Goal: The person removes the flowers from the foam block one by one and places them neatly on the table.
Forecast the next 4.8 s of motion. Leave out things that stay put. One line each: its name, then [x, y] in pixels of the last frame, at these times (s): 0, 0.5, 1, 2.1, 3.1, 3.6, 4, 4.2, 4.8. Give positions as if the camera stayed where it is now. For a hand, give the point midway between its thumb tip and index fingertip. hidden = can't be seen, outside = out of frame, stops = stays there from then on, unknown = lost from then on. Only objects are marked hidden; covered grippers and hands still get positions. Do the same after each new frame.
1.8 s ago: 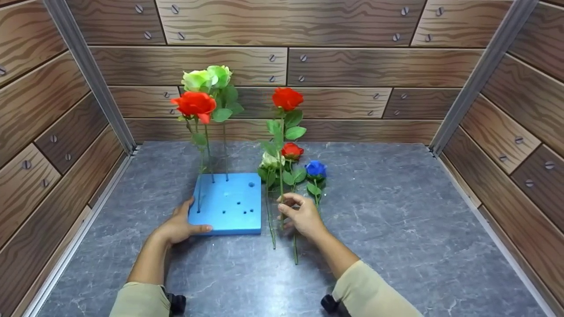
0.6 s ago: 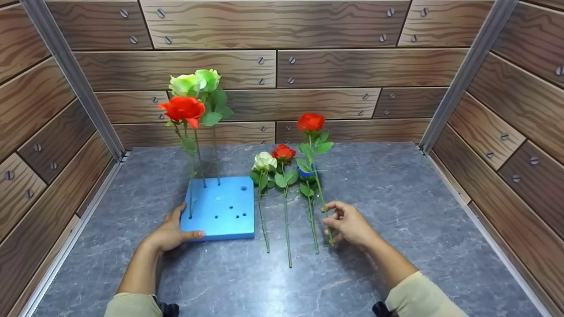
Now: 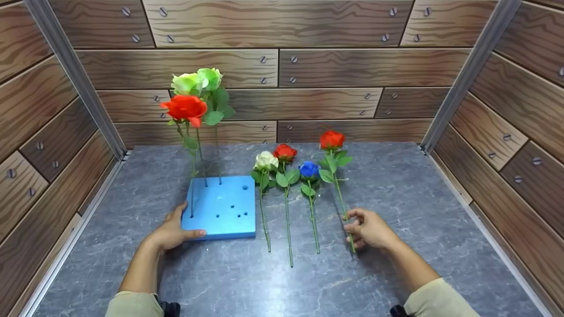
red rose with leafy stem: [334, 170] [336, 185] [333, 188] stops
right hand: [349, 227] [354, 235] [351, 235] [347, 229] [307, 217] [276, 214] [252, 214] [239, 213] [217, 204]

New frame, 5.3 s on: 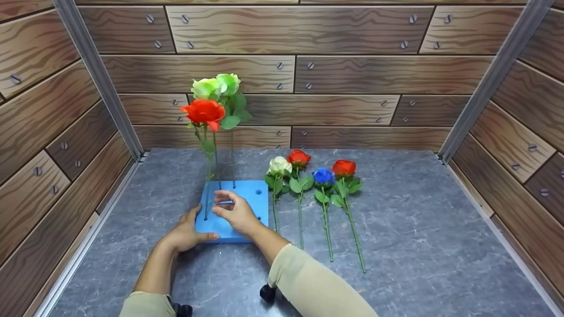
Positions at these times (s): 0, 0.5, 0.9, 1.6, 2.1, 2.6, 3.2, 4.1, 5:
red rose with drooping petal: [207, 147] [207, 147] [220, 162] [229, 160] [243, 155] [259, 144] [279, 147] [282, 148] [311, 161]
right hand: [223, 204] [217, 209] [215, 212] [218, 209] [223, 205] [236, 198] [248, 191] [274, 204] [313, 217]

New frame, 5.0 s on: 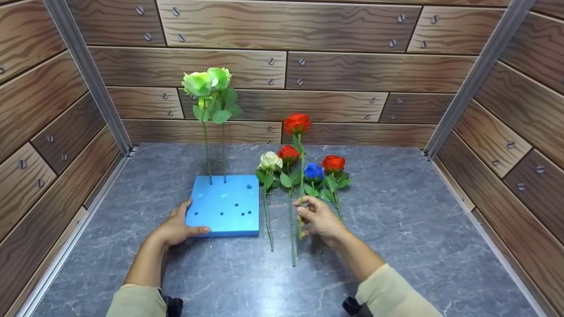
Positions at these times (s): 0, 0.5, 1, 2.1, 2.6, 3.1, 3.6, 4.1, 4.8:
red rose with drooping petal: [301, 156] [323, 158] [341, 165] [372, 186] [365, 188] stops
right hand: [303, 211] [329, 214] [351, 216] [384, 227] [379, 230] [379, 230] [377, 228] [377, 205] [341, 185]

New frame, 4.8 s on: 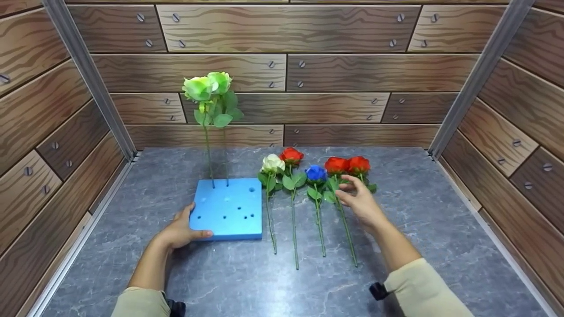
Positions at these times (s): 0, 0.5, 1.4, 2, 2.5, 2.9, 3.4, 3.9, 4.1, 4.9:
pale green rose: [223, 111] [223, 111] [223, 111] [223, 111] [223, 111] [223, 111] [227, 114] [227, 115] [229, 115] [249, 116]
right hand: [344, 187] [310, 183] [261, 179] [242, 175] [239, 176] [236, 178] [236, 177] [235, 176] [235, 176] [240, 172]

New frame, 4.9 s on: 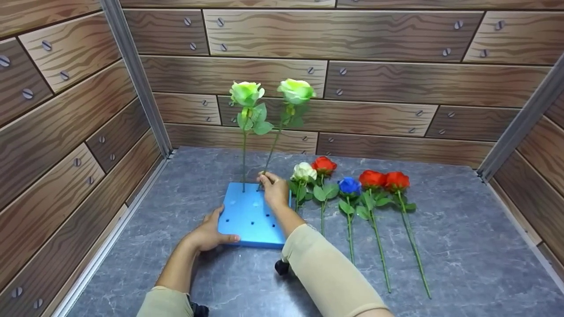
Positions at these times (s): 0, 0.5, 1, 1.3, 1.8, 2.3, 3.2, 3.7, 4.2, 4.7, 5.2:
pale green rose: [284, 122] [295, 123] [297, 120] [291, 121] [291, 128] [293, 139] [319, 156] [338, 165] [347, 174] [364, 183] [382, 189]
right hand: [270, 178] [273, 177] [277, 175] [279, 181] [290, 195] [300, 211] [330, 232] [351, 237] [361, 242] [379, 251] [398, 257]

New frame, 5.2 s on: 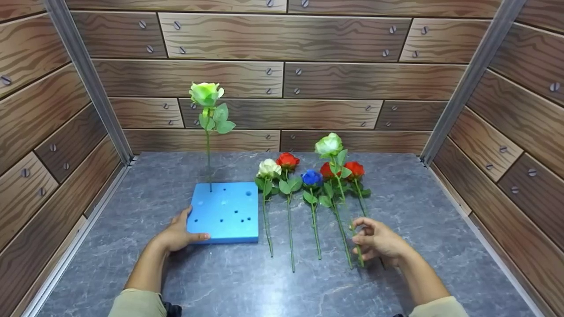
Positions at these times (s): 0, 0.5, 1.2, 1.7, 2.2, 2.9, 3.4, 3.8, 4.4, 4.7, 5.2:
pale green rose: [338, 176] [366, 177] [385, 187] [380, 195] stops
right hand: [356, 236] [381, 234] [398, 238] [402, 240] [403, 241] [402, 230] [386, 211] [355, 203] [309, 198] [286, 200] [256, 195]

